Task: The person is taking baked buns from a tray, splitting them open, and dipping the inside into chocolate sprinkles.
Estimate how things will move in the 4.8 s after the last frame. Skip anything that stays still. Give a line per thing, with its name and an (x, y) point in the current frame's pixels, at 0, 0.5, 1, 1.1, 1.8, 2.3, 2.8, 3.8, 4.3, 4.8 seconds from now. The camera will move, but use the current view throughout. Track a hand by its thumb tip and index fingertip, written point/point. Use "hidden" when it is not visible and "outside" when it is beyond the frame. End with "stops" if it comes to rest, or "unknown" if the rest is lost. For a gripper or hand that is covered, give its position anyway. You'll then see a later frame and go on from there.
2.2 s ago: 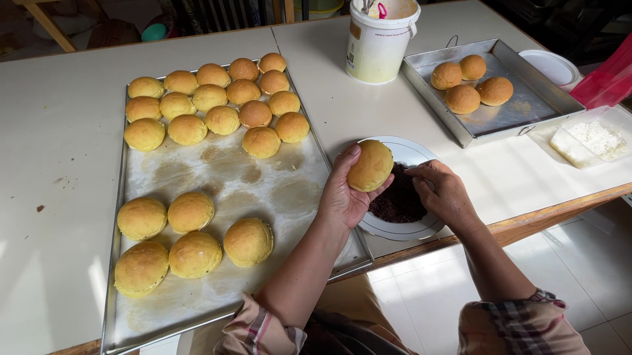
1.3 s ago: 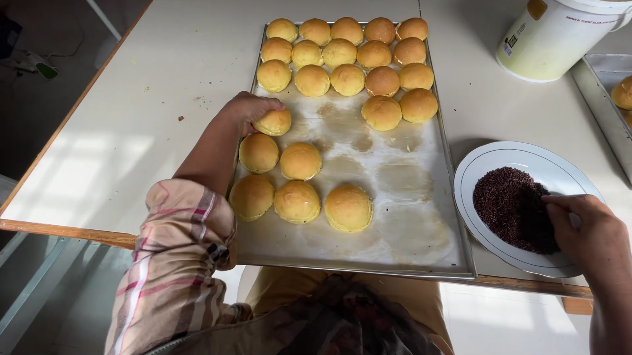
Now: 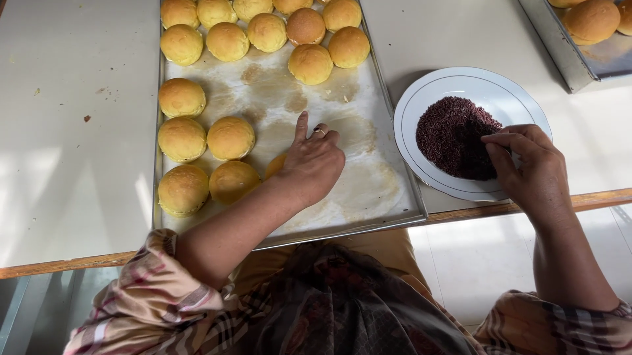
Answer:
golden yellow bun: (310, 64) (310, 64) (310, 64) (310, 64) (314, 64) (318, 63) (342, 34) (483, 90) (478, 104) (451, 84)
left hand: (311, 167)/(322, 175) (410, 210)/(405, 210) (393, 207)/(398, 209) (417, 201)/(412, 204) (351, 59)/(301, 37) (336, 74)/(297, 54) (367, 42)/(339, 32) (459, 56)/(476, 62) (440, 56)/(486, 78) (419, 43)/(466, 67)
right hand: (493, 148)/(485, 139) (494, 147)/(486, 140) (489, 146)/(484, 138) (490, 144)/(485, 137) (495, 144)/(478, 130) (521, 127)/(511, 121) (487, 163)/(483, 142) (516, 121)/(535, 81) (507, 103)/(525, 54) (557, 38)/(535, 29)

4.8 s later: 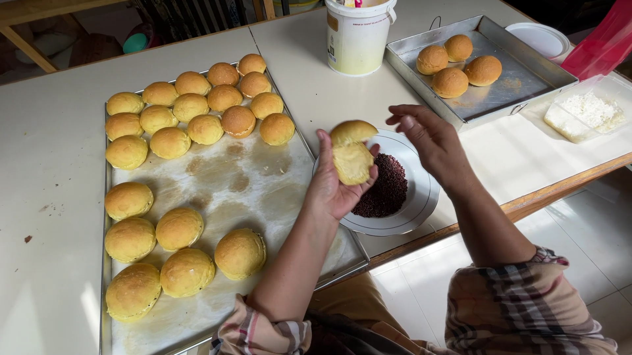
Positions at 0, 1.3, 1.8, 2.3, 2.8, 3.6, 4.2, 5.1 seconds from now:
golden yellow bun: (352, 153) (321, 146) (327, 145) (336, 145) (351, 147) (363, 160) (359, 158) (355, 159)
left hand: (318, 130)/(360, 139) (289, 135)/(316, 132) (294, 138)/(324, 131) (303, 139)/(332, 131) (315, 138)/(349, 135) (326, 150)/(366, 155) (329, 146)/(360, 152) (346, 140)/(345, 148)
right hand: (400, 118)/(390, 112) (366, 135)/(364, 131) (338, 131)/(337, 125) (349, 127)/(350, 116) (392, 118)/(393, 106) (380, 138)/(379, 123) (383, 143)/(379, 127) (408, 177)/(384, 172)

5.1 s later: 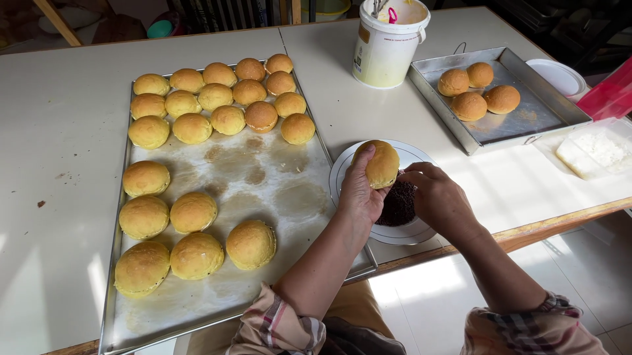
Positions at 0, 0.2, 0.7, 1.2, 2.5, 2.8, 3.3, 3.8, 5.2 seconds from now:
golden yellow bun: (378, 164) (378, 164) (271, 152) (190, 177) (197, 171) stops
golden yellow bun: (297, 129) (297, 129) (297, 129) (297, 129) (307, 125) (300, 127) (319, 112) (390, 156) (346, 163)
left hand: (371, 144)/(366, 153) (381, 146)/(362, 156) (277, 129)/(271, 131) (201, 160)/(192, 163) (328, 131)/(293, 123) (314, 132)/(285, 123) (330, 105)/(308, 104) (385, 151)/(364, 132) (324, 142)/(336, 140)
right hand: (425, 188)/(402, 181) (418, 186)/(403, 183) (408, 204)/(397, 196) (405, 201)/(396, 193) (417, 177)/(414, 179) (416, 190)/(408, 177) (417, 167)/(413, 152) (412, 171)/(416, 144) (392, 207)/(387, 186)

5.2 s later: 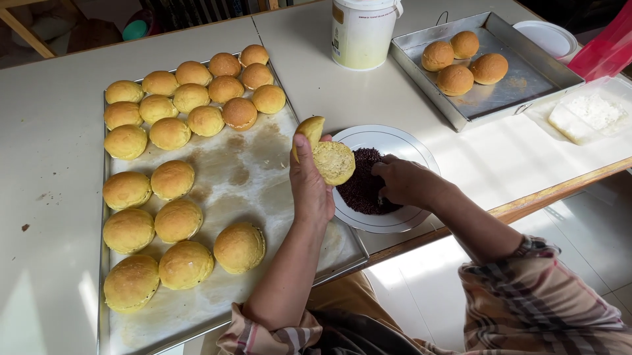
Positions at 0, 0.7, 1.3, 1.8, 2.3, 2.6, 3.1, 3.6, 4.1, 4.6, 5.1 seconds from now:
golden yellow bun: (325, 155) (342, 156) (340, 156) (341, 157) (341, 158) (342, 159) (343, 159) (348, 159) (351, 161) (353, 169) (229, 175)
left hand: (297, 137)/(313, 132) (328, 142)/(329, 143) (321, 147)/(325, 144) (319, 147)/(325, 145) (319, 146)/(324, 145) (322, 148)/(326, 147) (327, 146)/(328, 145) (327, 144)/(332, 145) (323, 142)/(335, 140) (352, 147)/(334, 143) (242, 164)/(215, 154)
right hand: (379, 194)/(374, 173) (355, 142)/(352, 139) (353, 138)/(344, 134) (351, 137)/(341, 135) (354, 142)/(343, 138) (356, 134)/(346, 132) (357, 149)/(345, 145) (361, 148)/(347, 144) (382, 136)/(371, 129) (399, 161)/(391, 156) (385, 183)/(380, 178)

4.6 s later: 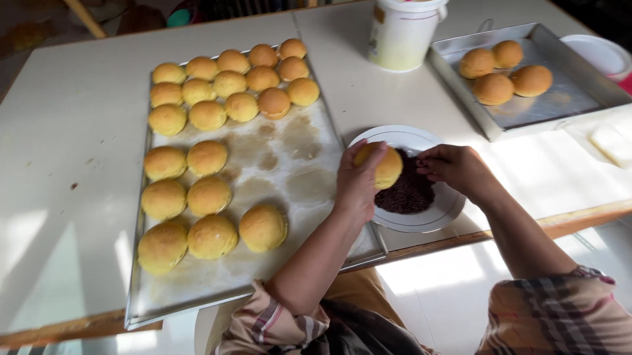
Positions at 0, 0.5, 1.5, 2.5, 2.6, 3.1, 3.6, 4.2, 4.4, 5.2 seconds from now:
golden yellow bun: (381, 166) (261, 159) (253, 186) stops
darker orange-brown bun: (274, 103) (274, 103) (274, 103) (296, 94) (316, 94) (401, 158) (396, 167) (402, 162) (399, 166) (345, 150)
left hand: (383, 143)/(365, 140) (276, 149)/(250, 139) (280, 128)/(261, 99) (306, 116)/(288, 68) (329, 117)/(308, 74) (421, 182)/(385, 130) (372, 149)/(388, 160) (382, 146)/(394, 152) (376, 151)/(396, 155) (319, 135)/(339, 142)
right hand: (427, 163)/(419, 158) (410, 184)/(405, 180) (424, 180)/(404, 170) (423, 159)/(419, 151) (422, 153)/(427, 143) (425, 156)/(423, 140) (418, 152)/(410, 139) (402, 184)/(411, 131) (411, 171)/(414, 122) (396, 192)/(393, 169)

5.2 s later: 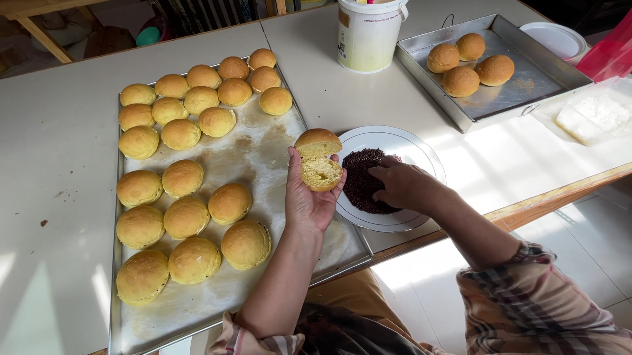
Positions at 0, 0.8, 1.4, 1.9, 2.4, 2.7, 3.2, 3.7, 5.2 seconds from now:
darker orange-brown bun: (319, 160) (351, 150) (366, 154) (373, 153) (361, 153) (361, 160) (366, 167) (370, 160) (223, 174)
left hand: (290, 148)/(313, 152) (317, 143)/(344, 148) (337, 149)/(360, 150) (344, 146)/(362, 150) (333, 145)/(350, 146) (329, 148)/(353, 153) (340, 143)/(350, 152) (392, 166)/(353, 141) (230, 158)/(219, 164)
right hand: (375, 196)/(371, 172) (361, 143)/(350, 143) (373, 155)/(358, 158) (381, 145)/(376, 151) (410, 164)/(401, 168) (411, 167)/(394, 167) (401, 174)/(390, 171) (412, 178)/(407, 172) (404, 176)/(401, 169)

